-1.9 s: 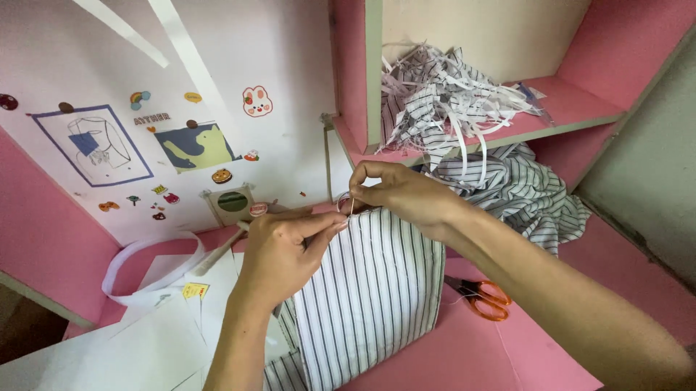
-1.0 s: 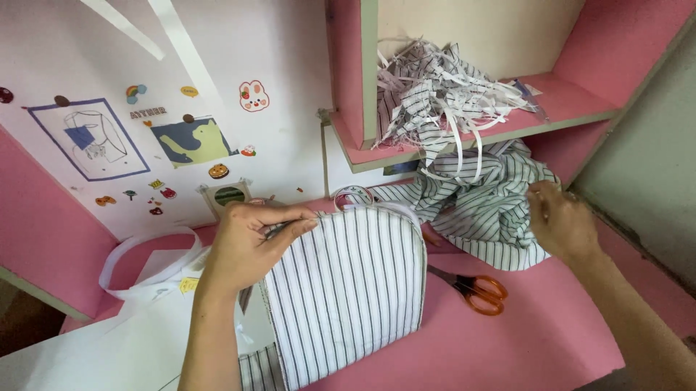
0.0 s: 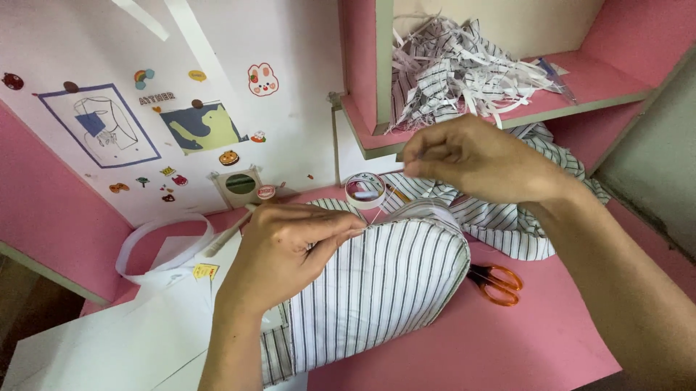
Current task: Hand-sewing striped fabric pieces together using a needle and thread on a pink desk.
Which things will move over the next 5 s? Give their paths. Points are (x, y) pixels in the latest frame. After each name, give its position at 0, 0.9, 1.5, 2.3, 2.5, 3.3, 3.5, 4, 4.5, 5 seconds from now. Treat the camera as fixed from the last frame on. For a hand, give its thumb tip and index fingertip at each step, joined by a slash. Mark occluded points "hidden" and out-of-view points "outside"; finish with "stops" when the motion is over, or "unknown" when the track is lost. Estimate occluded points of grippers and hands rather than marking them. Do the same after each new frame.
striped fabric pouch with curved seam: (364, 291) (354, 281) (360, 277) (360, 260) (369, 255) (374, 255) (374, 256) (370, 254) (369, 256) (374, 250)
sewing needle with white thread: (377, 214) (347, 198) (348, 198) (365, 192) (401, 145) (362, 190) (362, 190) (360, 188) (358, 188) (364, 189)
left hand: (348, 229)/(367, 222) (341, 206)/(345, 198) (347, 215)/(346, 191) (353, 205)/(354, 193) (352, 201)/(359, 189) (359, 198)/(355, 185) (358, 199)/(352, 184) (358, 199)/(350, 186) (357, 198)/(350, 184) (355, 198)/(362, 192)
right hand: (410, 164)/(395, 169) (375, 199)/(370, 174) (359, 200)/(347, 195) (376, 191)/(373, 171) (413, 160)/(404, 146) (386, 208)/(368, 192) (386, 207)/(369, 191) (387, 205)/(369, 193) (383, 202)/(364, 191) (384, 195)/(368, 193)

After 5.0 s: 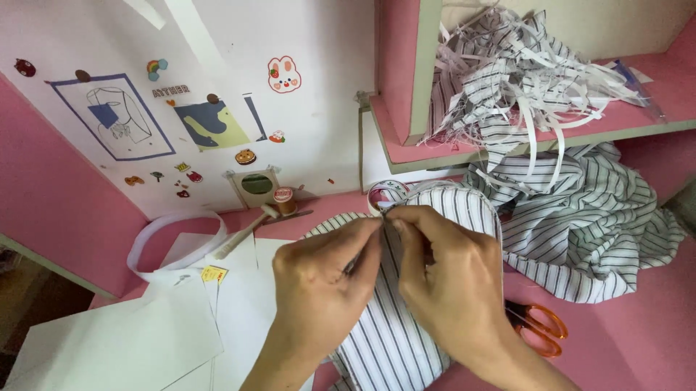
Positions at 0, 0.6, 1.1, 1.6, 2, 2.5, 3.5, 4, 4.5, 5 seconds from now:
striped fabric pouch with curved seam: (391, 299) (387, 278) (380, 283) (385, 287) (390, 287) (403, 290) (408, 295) (403, 300) (404, 312) (396, 314)
sewing needle with white thread: (386, 217) (382, 210) (396, 213) (395, 220) (406, 221) (417, 224) (417, 234) (399, 216) (396, 221) (390, 228)
left hand: (374, 231)/(382, 226) (370, 217)/(371, 216) (373, 216)/(374, 217) (375, 220)/(378, 221) (379, 223)/(382, 226) (405, 250)/(408, 242) (406, 244)/(411, 242) (382, 220)/(397, 216) (390, 234)/(394, 220) (383, 233)/(387, 217)
right hand: (410, 228)/(390, 222) (394, 218)/(382, 221) (417, 218)/(414, 227) (406, 235)/(396, 228) (425, 228)/(436, 233) (435, 226)/(427, 212) (430, 233)/(419, 226) (412, 218)/(399, 212) (415, 207)/(394, 195) (398, 232)/(387, 203)

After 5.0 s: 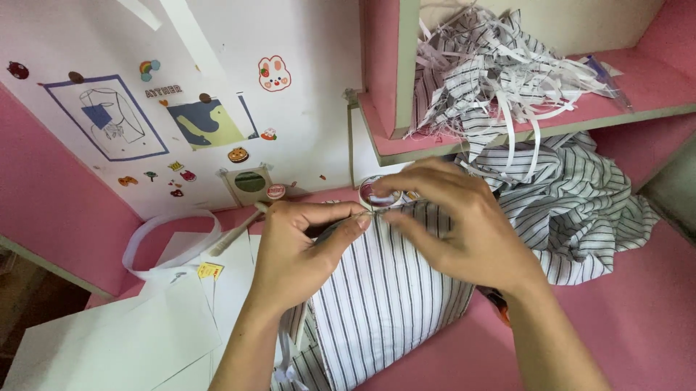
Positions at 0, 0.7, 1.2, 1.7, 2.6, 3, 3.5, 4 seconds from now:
sewing needle with white thread: (375, 215) (379, 220) (379, 218) (361, 219) (386, 214) (389, 217) (379, 211) (366, 208)
left hand: (368, 219)/(373, 205) (372, 235)/(379, 223) (372, 237)/(376, 219) (360, 228)/(366, 212) (368, 234)/(380, 237) (369, 232)/(383, 238) (357, 220)/(371, 222) (360, 214)/(371, 201)
right hand: (382, 217)/(371, 190) (442, 179)/(423, 156) (425, 209)/(424, 189) (367, 220)/(365, 221) (387, 208)/(380, 212) (389, 210)/(385, 219) (382, 211)/(380, 216) (378, 215)/(367, 222)

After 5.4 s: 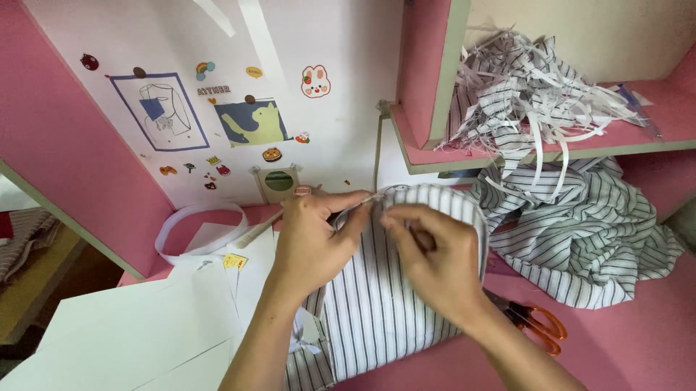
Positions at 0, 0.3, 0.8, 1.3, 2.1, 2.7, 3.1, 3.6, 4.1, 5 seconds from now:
striped fabric pouch with curved seam: (386, 285) (388, 266) (387, 277) (388, 278) (383, 279) (401, 292) (404, 293) (408, 294) (409, 294) (416, 273)
sewing needle with white thread: (378, 206) (345, 194) (366, 194) (374, 197) (358, 193) (416, 214) (408, 214) (410, 213) (410, 214) (424, 220)
left hand: (362, 206)/(378, 195) (348, 193)/(352, 184) (361, 201)/(366, 189) (361, 203)/(377, 197) (354, 198)/(357, 187) (394, 219)/(395, 203) (400, 219)/(397, 203) (400, 219)/(397, 203) (400, 220)/(398, 205) (414, 219)/(411, 220)
right hand: (380, 223)/(374, 218) (356, 310)/(338, 324) (416, 256)/(431, 219) (392, 231)/(389, 230) (448, 249)/(436, 220) (423, 219)/(417, 215) (419, 222)/(414, 225) (420, 223)/(409, 219) (423, 220)/(414, 223) (431, 233)/(414, 236)

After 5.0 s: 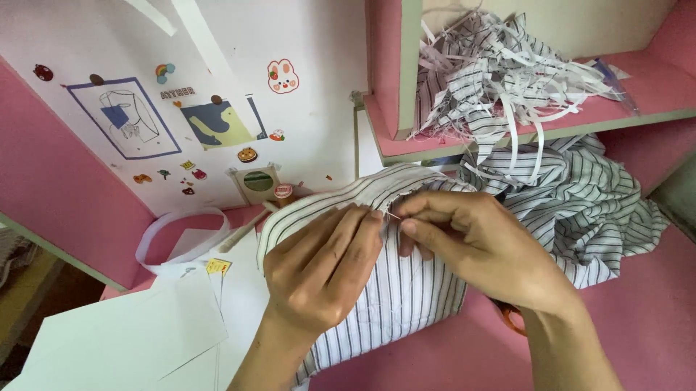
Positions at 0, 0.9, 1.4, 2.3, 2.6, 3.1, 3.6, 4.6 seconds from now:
striped fabric pouch with curved seam: (383, 274) (367, 278) (360, 293) (338, 269) (367, 297) (375, 303) (365, 336) (341, 331)
sewing needle with white thread: (394, 216) (368, 196) (356, 209) (308, 179) (378, 220) (390, 221) (555, 154) (599, 265)
left hand: (379, 218)/(376, 219) (350, 197)/(358, 198) (335, 203)/(351, 208) (295, 187)/(300, 185) (356, 215)/(368, 216) (378, 227)/(390, 230) (352, 258)/(358, 241) (283, 262)/(280, 244)
right hand: (401, 230)/(385, 233) (381, 202)/(365, 218) (368, 211)/(348, 214) (500, 153)/(495, 156) (397, 209)/(390, 201) (397, 222)/(389, 226) (562, 155)/(560, 175) (603, 276)/(612, 276)

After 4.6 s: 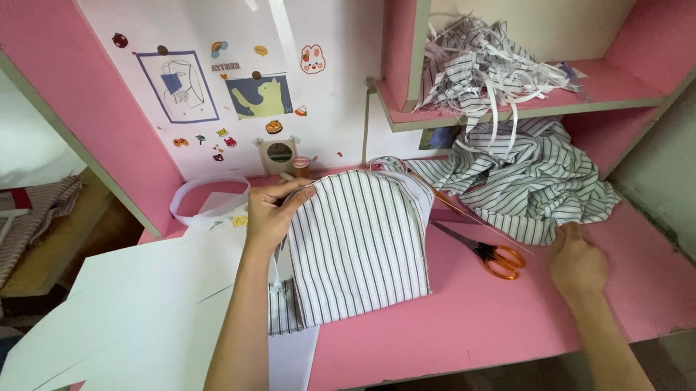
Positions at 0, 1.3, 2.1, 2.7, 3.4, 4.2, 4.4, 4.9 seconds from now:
striped fabric pouch with curved seam: (355, 248) (399, 189) (400, 217) (404, 219) (408, 206) (400, 195) (396, 192) (407, 175)
sewing needle with white thread: (558, 225) (449, 149) (410, 161) (412, 164) (416, 166) (427, 183) (425, 185) (430, 188)
left hand: (312, 191)/(309, 179) (395, 155)/(396, 153) (398, 167)/(396, 156) (400, 172)/(400, 160) (401, 175)/(404, 166) (420, 177)/(421, 169) (415, 170)/(417, 166) (417, 175)/(424, 168)
right hand: (561, 233)/(568, 234) (469, 146)/(464, 136) (422, 172)/(414, 164) (425, 174)/(418, 168) (430, 175)/(423, 173) (432, 179)/(428, 191) (430, 184)/(427, 188) (437, 190)/(433, 188)

